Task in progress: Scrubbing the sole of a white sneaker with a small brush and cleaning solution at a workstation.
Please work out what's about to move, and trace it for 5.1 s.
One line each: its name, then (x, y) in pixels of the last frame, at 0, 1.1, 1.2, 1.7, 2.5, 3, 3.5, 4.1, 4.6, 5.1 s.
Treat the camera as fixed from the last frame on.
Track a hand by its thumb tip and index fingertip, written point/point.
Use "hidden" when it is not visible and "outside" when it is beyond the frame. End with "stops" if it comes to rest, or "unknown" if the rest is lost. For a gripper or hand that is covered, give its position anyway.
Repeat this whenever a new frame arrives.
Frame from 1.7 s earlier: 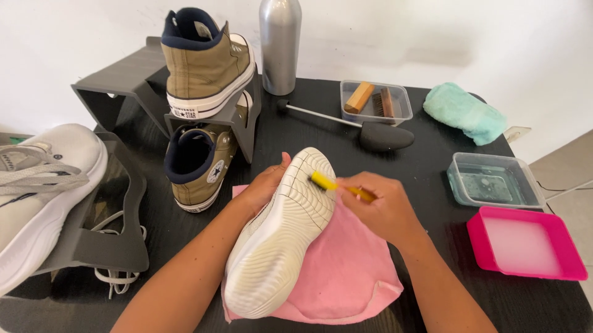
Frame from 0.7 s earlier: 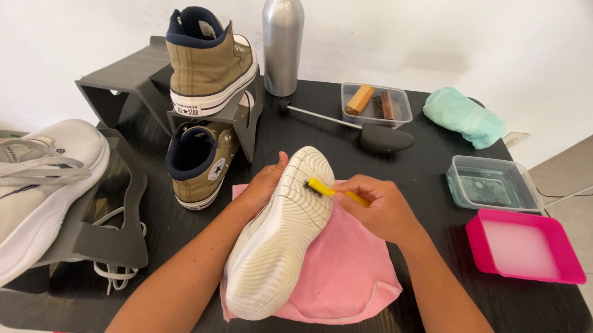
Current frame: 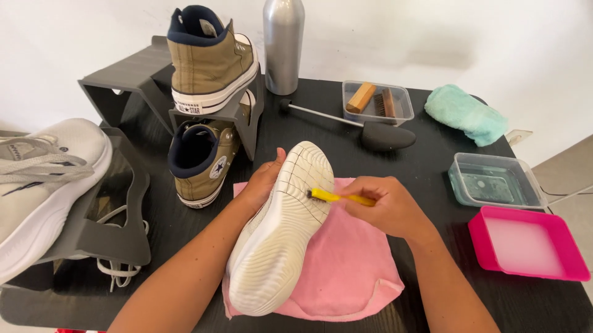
white sneaker with ribbed sole: (282, 228) (281, 229) (283, 231) (284, 235) (288, 238) stops
small yellow brush: (340, 198) (353, 194) (358, 186) (358, 195) (352, 174) (353, 174) (343, 183) (333, 205) (346, 179) (340, 194)
left hand: (280, 150)/(292, 176) (282, 153)/(294, 175) (283, 155)/(295, 177) (294, 160)/(303, 186) (302, 157)/(309, 186) stops
right hand: (345, 205)/(339, 196) (355, 203)/(353, 196) (355, 191)/(353, 186) (358, 201)/(355, 191) (353, 180)/(348, 171) (353, 177)/(350, 170) (340, 187)/(338, 176) (335, 213)/(331, 206) (349, 186)/(344, 179) (341, 203)/(337, 194)

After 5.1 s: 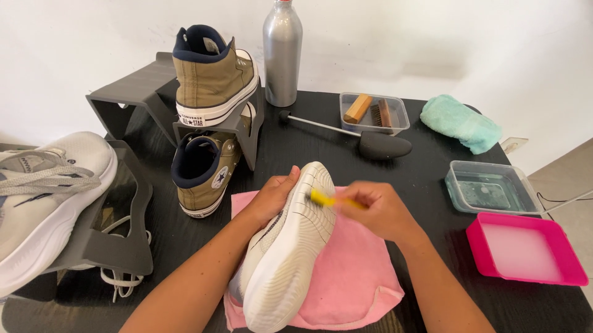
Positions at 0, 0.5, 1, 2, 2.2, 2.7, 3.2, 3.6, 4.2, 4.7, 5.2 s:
white sneaker with ribbed sole: (289, 245) (288, 243) (287, 240) (287, 240) (288, 240) (288, 241) (288, 240) (287, 239) (289, 229) (288, 225) (284, 225)
small yellow brush: (337, 202) (336, 215) (339, 196) (338, 198) (341, 188) (338, 200) (338, 199) (336, 211) (341, 199) (333, 196) (330, 201)
left hand: (298, 168)/(303, 194) (297, 165)/(303, 192) (291, 163)/(299, 188) (293, 163)/(299, 189) (293, 163)/(301, 189) (294, 164)/(301, 189) (289, 164)/(297, 188) (290, 163)/(298, 187) (280, 154)/(296, 172) (272, 157)/(287, 173) (271, 148)/(303, 161)
right hand: (339, 210)/(334, 201) (340, 224)/(333, 216) (342, 207)/(337, 201) (338, 205)/(331, 196) (345, 195)/(338, 189) (338, 206)/(335, 197) (341, 208)/(337, 199) (339, 219)/(334, 210) (340, 208)/(337, 198) (336, 203)/(332, 195) (335, 209)/(330, 199)

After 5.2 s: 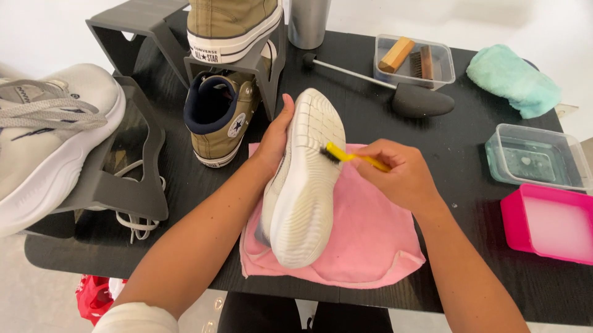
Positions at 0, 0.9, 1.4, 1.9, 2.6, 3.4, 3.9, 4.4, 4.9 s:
small yellow brush: (355, 158) (357, 164) (357, 167) (373, 164) (356, 175) (364, 155) (363, 154) (362, 157) (359, 150)
left hand: (295, 92)/(328, 111) (292, 94)/(313, 126) (287, 92)/(311, 121) (281, 102)/(314, 119) (282, 94)/(322, 119) (284, 98)/(315, 117) (285, 100)/(314, 122) (298, 98)/(321, 119) (301, 98)/(327, 120)
right hand: (360, 167)/(355, 156) (360, 175)/(355, 168) (357, 176)/(352, 168) (369, 172)/(369, 161) (358, 184)/(353, 177) (367, 162)/(361, 151) (367, 162)/(361, 152) (366, 164)/(362, 158) (365, 156)/(359, 149)

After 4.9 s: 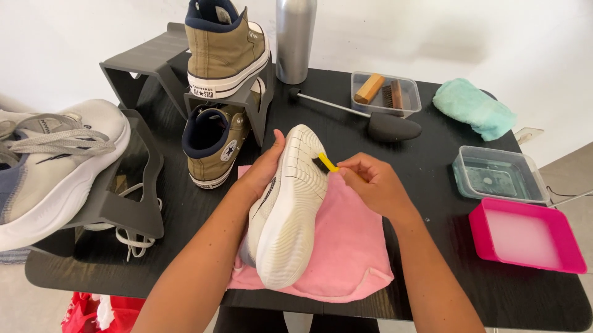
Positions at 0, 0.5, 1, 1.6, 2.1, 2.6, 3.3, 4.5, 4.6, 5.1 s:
white sneaker with ribbed sole: (287, 206) (289, 206) (290, 208) (290, 207) (289, 208) (290, 208) (290, 209) (289, 208) (289, 207) (280, 173)
small yellow brush: (337, 170) (337, 168) (337, 165) (334, 169) (337, 164) (335, 168) (332, 172) (335, 165) (331, 172) (372, 136)
left hand: (284, 127)/(309, 145) (290, 124)/(313, 148) (292, 128)/(309, 156) (296, 126)/(311, 156) (297, 128)/(311, 157) (295, 130)/(308, 156) (297, 127)/(309, 154) (294, 130)/(309, 156) (294, 130)/(308, 156) (204, 117)/(259, 118)
right hand: (343, 175)/(337, 169) (339, 173)/(333, 164) (338, 167)/(334, 159) (334, 173)/(330, 165) (337, 170)/(335, 160) (336, 173)/(333, 163) (333, 177)/(330, 167) (336, 169)/(332, 159) (334, 178)/(329, 167) (373, 149)/(373, 136)

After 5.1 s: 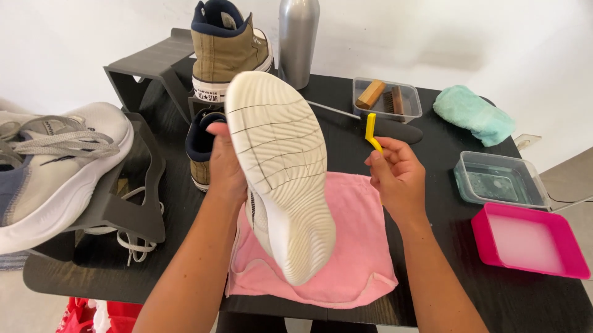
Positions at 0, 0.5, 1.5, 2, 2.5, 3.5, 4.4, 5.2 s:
white sneaker with ribbed sole: (284, 178) (295, 165) (310, 167) (312, 170) stops
small yellow brush: (374, 141) (382, 148) (363, 133) (359, 131) (353, 174) (372, 144) (391, 138) (390, 148)
left hand: (208, 121)/(262, 122) (247, 123)/(292, 141) (270, 50)/(351, 101) (297, 54)/(357, 109) (302, 58)/(362, 113) (297, 66)/(362, 117) (288, 60)/(354, 113) (289, 60)/(353, 114)
right hand: (375, 154)/(375, 141) (380, 156)/(383, 140) (366, 144)/(356, 132) (363, 138)/(362, 134) (360, 178)/(361, 180) (366, 152)/(360, 147) (386, 147)/(377, 136) (385, 159)/(379, 151)

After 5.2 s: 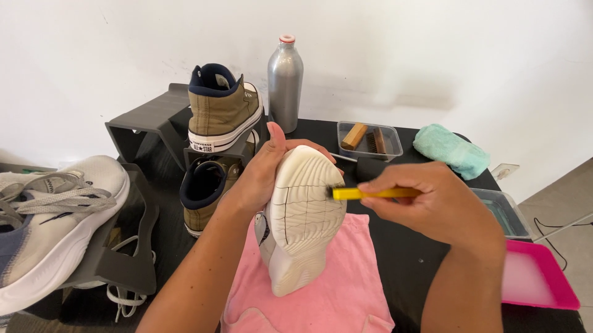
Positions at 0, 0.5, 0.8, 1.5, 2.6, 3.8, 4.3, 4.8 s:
small yellow brush: (371, 192) (375, 196) (344, 203) (334, 216) (334, 187) (333, 223) (331, 195) (343, 213)
left hand: (275, 124)/(335, 164) (276, 125)/(336, 166) (275, 122)/(331, 162) (271, 122)/(329, 161) (265, 125)/(325, 148) (265, 120)/(321, 147) (265, 125)/(324, 150) (267, 121)/(326, 149)
right hand: (367, 203)/(361, 196) (370, 205)/(361, 196) (340, 203)/(336, 204) (338, 222)/(331, 217) (336, 196)/(330, 185) (331, 232)/(324, 228) (333, 202)/(326, 195) (347, 221)/(338, 215)

